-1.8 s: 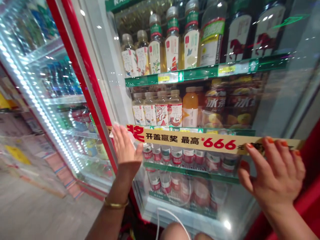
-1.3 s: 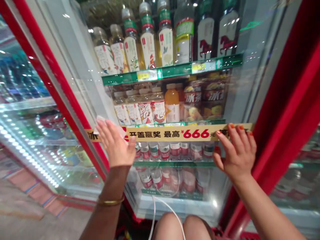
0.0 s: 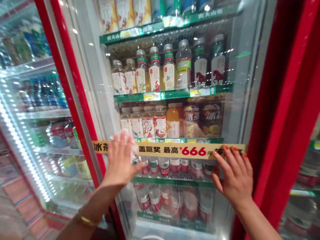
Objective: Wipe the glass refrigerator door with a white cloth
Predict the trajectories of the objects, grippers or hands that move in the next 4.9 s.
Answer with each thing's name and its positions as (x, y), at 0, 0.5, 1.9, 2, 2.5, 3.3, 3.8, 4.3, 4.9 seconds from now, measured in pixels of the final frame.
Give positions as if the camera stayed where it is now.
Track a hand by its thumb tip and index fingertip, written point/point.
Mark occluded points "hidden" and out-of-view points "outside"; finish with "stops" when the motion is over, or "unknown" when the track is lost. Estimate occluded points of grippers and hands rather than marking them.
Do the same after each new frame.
white cloth: (125, 143) (107, 128) (113, 121) (128, 114) (151, 122) (135, 127) (112, 144) (121, 154) (172, 166)
left hand: (149, 161)/(133, 134) (141, 147)/(118, 121) (145, 142)/(123, 115) (158, 142)/(136, 111) (176, 156)/(157, 122) (158, 150)/(147, 122) (137, 157)/(115, 142) (145, 165)/(123, 152) (179, 189)/(169, 159)

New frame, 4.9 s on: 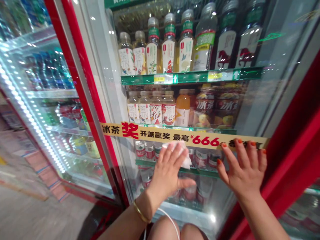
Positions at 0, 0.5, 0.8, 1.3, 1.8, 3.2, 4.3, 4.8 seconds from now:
white cloth: (178, 154) (182, 159) (140, 132) (154, 143) (156, 138) (183, 128) hidden hidden
left hand: (184, 176)/(176, 148) (189, 185)/(181, 151) (168, 160)/(147, 132) (176, 166)/(154, 138) (184, 153)/(158, 129) (146, 139)/(136, 123) stops
right hand: (217, 158)/(224, 145) (216, 158)/(225, 146) (217, 159)/(226, 147) (217, 159)/(225, 148) (218, 159)/(222, 147) (173, 147)/(176, 120) (185, 65)/(207, 16) (146, 38)/outside

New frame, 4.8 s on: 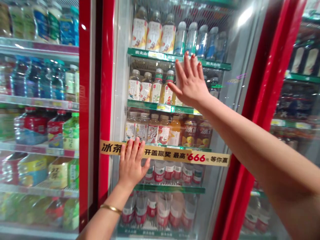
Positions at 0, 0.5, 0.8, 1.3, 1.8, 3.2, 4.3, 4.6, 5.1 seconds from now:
white cloth: hidden hidden (164, 94) hidden hidden hidden (181, 188) (204, 164) (190, 167)
left hand: (148, 157)/(143, 142) (148, 157)/(142, 143) (148, 157)/(143, 143) (148, 158)/(144, 143) (147, 159)/(143, 143) (149, 159)/(139, 139) (142, 181)/(141, 167) stops
right hand: (167, 89)/(173, 69) (131, 84)/(132, 64) (158, 109)/(153, 93) (204, 129)/(210, 112) (204, 153)/(213, 139) (190, 163)/(204, 146) (171, 198)/(175, 179) (180, 174)/(196, 161) (175, 179)/(186, 164)

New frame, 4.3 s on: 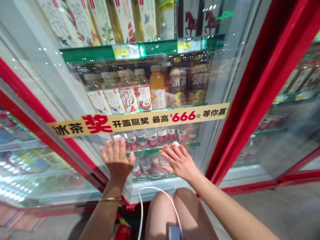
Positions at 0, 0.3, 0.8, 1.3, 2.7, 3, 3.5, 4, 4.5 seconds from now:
white cloth: (173, 149) (196, 122) (179, 129) (172, 143) (178, 135) (196, 112) (179, 112) (169, 119) (158, 126)
right hand: (164, 159)/(163, 144) (169, 138)/(184, 120) (164, 144)/(172, 127) (161, 153)/(165, 138) (165, 144)/(169, 127) (169, 129)/(182, 109) (158, 130)/(167, 109) (155, 136)/(161, 116) (149, 141)/(152, 121)

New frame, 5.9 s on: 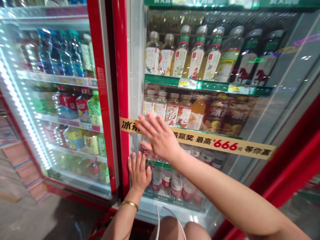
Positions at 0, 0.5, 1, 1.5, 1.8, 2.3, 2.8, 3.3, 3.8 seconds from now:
white cloth: (153, 124) (156, 134) (196, 164) (187, 178) (234, 188) (232, 179) (229, 165) (186, 155) (157, 138)
left hand: (148, 165)/(144, 156) (147, 164)/(144, 156) (147, 164)/(143, 154) (148, 160)/(144, 148) (148, 160)/(143, 148) (149, 161)/(145, 149) (160, 165)/(158, 151) (186, 187)/(187, 164) (166, 150)/(156, 135)
right hand: (144, 143)/(140, 124) (149, 149)/(147, 128) (179, 169)/(194, 158) (175, 180)/(195, 172) (209, 184)/(234, 185) (207, 176)/(234, 176) (202, 163)/(227, 157) (181, 172)/(192, 156) (224, 166)/(242, 156)

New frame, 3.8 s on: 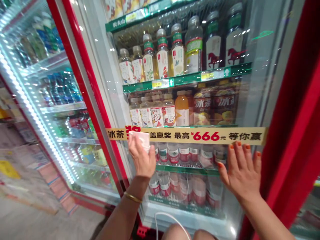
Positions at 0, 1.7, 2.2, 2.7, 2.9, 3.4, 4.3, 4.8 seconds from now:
white cloth: (141, 141) hidden (127, 144) (134, 140) (166, 160) (186, 159) (153, 154) (148, 157)
right hand: (218, 161)/(230, 146) (218, 161)/(231, 146) (218, 161)/(230, 146) (218, 160)/(230, 146) (215, 161)/(225, 148) (210, 159)/(220, 146) (188, 158)/(187, 141) (165, 147)/(158, 131)

